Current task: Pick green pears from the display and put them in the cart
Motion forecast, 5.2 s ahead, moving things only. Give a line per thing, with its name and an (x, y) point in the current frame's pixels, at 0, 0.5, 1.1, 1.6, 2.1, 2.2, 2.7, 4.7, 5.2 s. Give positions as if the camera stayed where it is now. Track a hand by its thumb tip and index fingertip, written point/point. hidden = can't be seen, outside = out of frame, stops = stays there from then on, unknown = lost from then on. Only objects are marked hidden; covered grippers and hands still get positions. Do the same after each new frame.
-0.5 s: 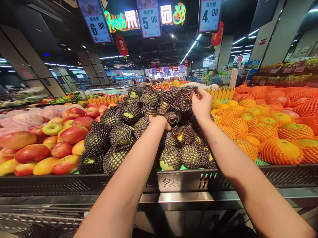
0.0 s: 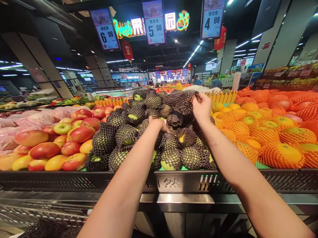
green fruit: hidden hidden (162, 109) (165, 94) (183, 111) (178, 106) (177, 109) (181, 105) (182, 107)
right hand: (192, 95)/(194, 102) (191, 96)/(193, 102) (193, 95)/(195, 104) (192, 102)/(196, 103) (184, 105)/(188, 112) (185, 102)/(189, 110) (182, 100)/(183, 109) unknown

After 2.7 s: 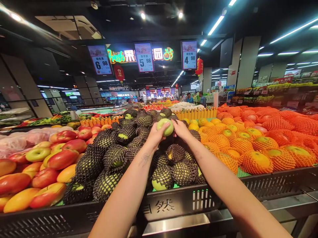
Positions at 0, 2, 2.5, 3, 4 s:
black foam net sleeve: hidden (169, 120) (170, 122) (169, 122) (162, 123)
left hand: (171, 122)/(165, 123) (161, 124)/(157, 123) (167, 134)/(163, 120) unknown

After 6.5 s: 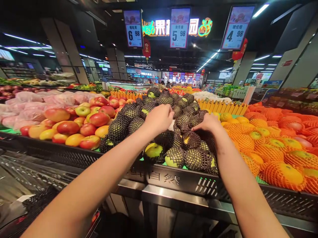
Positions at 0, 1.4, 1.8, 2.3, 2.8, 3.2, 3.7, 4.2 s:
green fruit: hidden (178, 84) (178, 94) (179, 95) (179, 92) hidden hidden hidden
black foam net sleeve: hidden (178, 83) (179, 94) (180, 95) (179, 92) hidden hidden hidden
green fruit in black net: hidden hidden hidden hidden hidden (191, 98) (208, 110) (195, 113)
left hand: (173, 113)/(172, 116) (180, 91)/(178, 79) (179, 100)/(179, 87) (180, 100)/(179, 97) (177, 86)/(177, 84) (188, 87)/(186, 87) (179, 135)/(182, 131) unknown
right hand: (191, 129)/(202, 115) (190, 135)/(193, 127) (190, 135)/(194, 128) (191, 135)/(194, 128) (191, 129)/(194, 122) (195, 108)/(201, 103) (212, 100)/(216, 104) (199, 107)/(201, 105)

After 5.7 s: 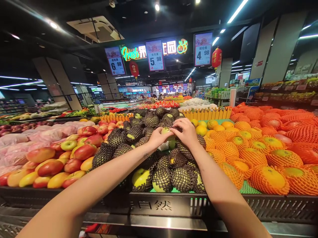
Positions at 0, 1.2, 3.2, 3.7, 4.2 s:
left hand: (175, 132)/(169, 132) (175, 138)/(177, 116) (67, 139)/(45, 139) outside (13, 204)/outside

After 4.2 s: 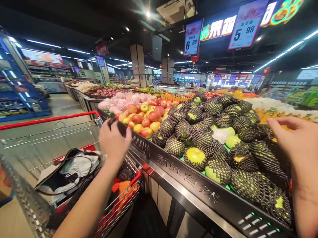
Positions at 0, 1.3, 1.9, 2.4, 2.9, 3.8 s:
black foam net sleeve: (118, 127) (254, 119) (258, 125) (263, 124) (262, 135) (256, 134)
left hand: (129, 130)/(119, 124) (250, 116)/(244, 124) (255, 119)/(255, 122) (240, 131)/(240, 131) unknown

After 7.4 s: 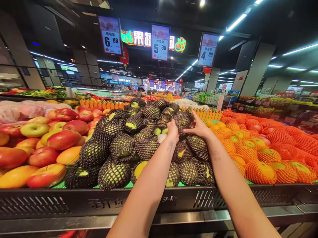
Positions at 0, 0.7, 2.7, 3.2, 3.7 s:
black foam net sleeve: (183, 122) (189, 117) hidden hidden (187, 124)
green fruit: (181, 122) (189, 117) hidden hidden (187, 124)
left hand: (174, 117)/(176, 120) (179, 110)/(178, 114) unknown
right hand: (183, 131)/(187, 112) (188, 125)/(191, 110) (225, 113)/(252, 102) (225, 112)/(236, 99) (207, 110)/(205, 115)

